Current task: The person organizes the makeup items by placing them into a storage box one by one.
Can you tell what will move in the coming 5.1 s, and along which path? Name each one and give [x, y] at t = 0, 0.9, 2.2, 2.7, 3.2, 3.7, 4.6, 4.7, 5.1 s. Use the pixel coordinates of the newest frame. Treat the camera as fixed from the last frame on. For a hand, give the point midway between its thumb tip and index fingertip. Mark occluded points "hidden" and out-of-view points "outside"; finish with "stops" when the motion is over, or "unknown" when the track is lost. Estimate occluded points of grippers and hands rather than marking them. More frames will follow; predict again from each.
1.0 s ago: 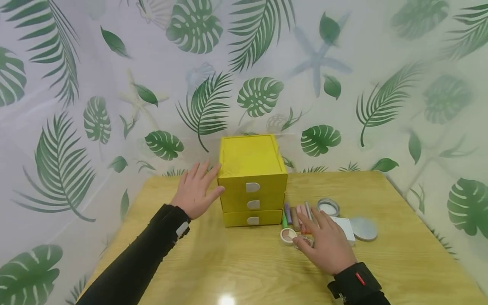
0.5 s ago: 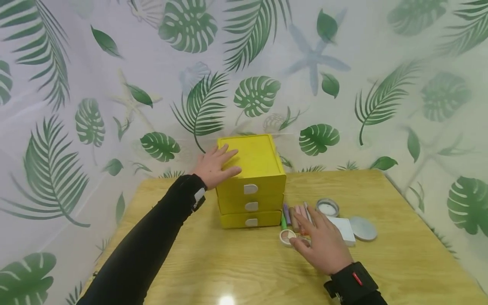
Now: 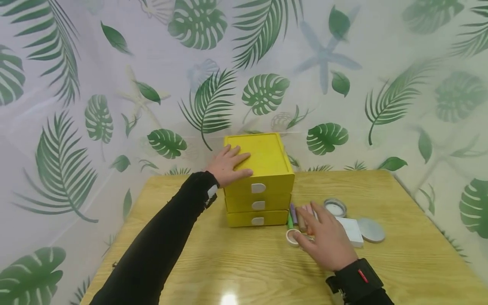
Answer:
top yellow drawer with white handle: [259, 186] [259, 186] [257, 186] [257, 187] [259, 190] [261, 193] [264, 198] stops
right hand: [299, 213] [260, 189] [260, 188] [261, 190] [261, 195] [263, 201] [263, 212] [264, 213] [265, 217]

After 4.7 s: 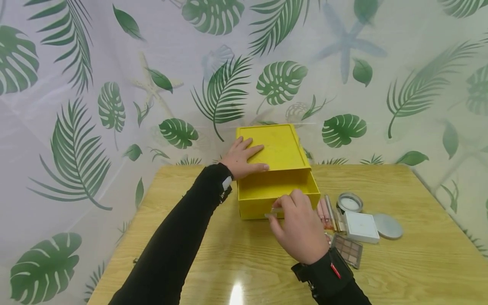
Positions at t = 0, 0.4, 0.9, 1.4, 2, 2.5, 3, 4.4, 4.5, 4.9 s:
round white concealer compact: hidden hidden hidden hidden [305, 231] [305, 231] [302, 231] [276, 252] [272, 253] [255, 246]
right hand: [279, 207] [280, 212] [281, 217] [282, 219] [298, 225] [315, 224] [302, 224] [279, 243] [275, 244] [261, 240]

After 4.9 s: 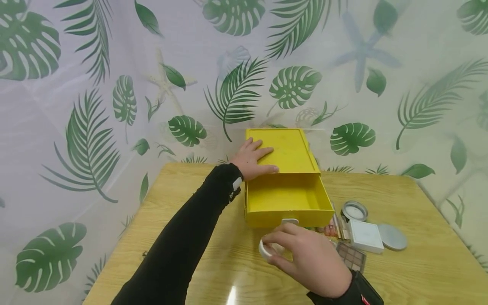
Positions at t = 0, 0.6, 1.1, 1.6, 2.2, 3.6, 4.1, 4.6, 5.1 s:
round white concealer compact: [267, 248] [263, 206] [261, 194] [255, 202] [254, 205] [260, 206] stops
right hand: [270, 243] [265, 204] [262, 192] [260, 198] [259, 199] [324, 186] [329, 214] [323, 235] [321, 237]

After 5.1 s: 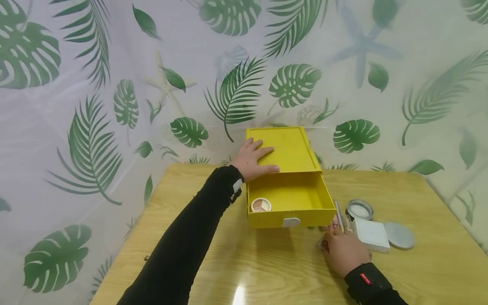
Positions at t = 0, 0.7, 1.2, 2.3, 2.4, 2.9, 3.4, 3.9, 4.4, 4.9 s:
small clear square pink blush case: [324, 246] [308, 255] [300, 250] [288, 200] [286, 199] [281, 201] [278, 204] stops
right hand: [324, 237] [308, 246] [299, 242] [289, 199] [287, 197] [282, 198] [283, 202] [284, 200] [289, 187] [311, 189]

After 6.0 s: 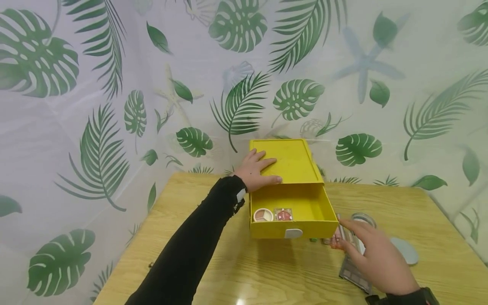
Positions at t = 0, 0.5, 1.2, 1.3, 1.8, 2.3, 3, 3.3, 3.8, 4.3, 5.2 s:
brown eyeshadow palette: [355, 273] [355, 273] [351, 269] [351, 269] [349, 270] [349, 272] [347, 271] [347, 268] [355, 244] [356, 225] [331, 209]
right hand: [336, 223] [339, 241] [340, 255] [340, 255] [339, 259] [340, 262] [340, 262] [340, 257] [345, 236] [345, 215] [324, 204]

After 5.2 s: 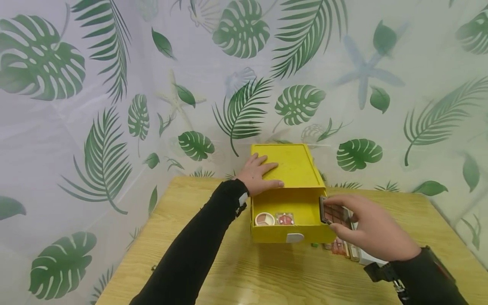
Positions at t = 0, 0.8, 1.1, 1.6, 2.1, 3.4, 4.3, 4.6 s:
brown eyeshadow palette: [335, 213] [314, 209] [310, 210] [305, 214] [304, 215] [305, 216] stops
right hand: [326, 208] [308, 206] [305, 207] [302, 210] [302, 211] [301, 204] [299, 235] [292, 233]

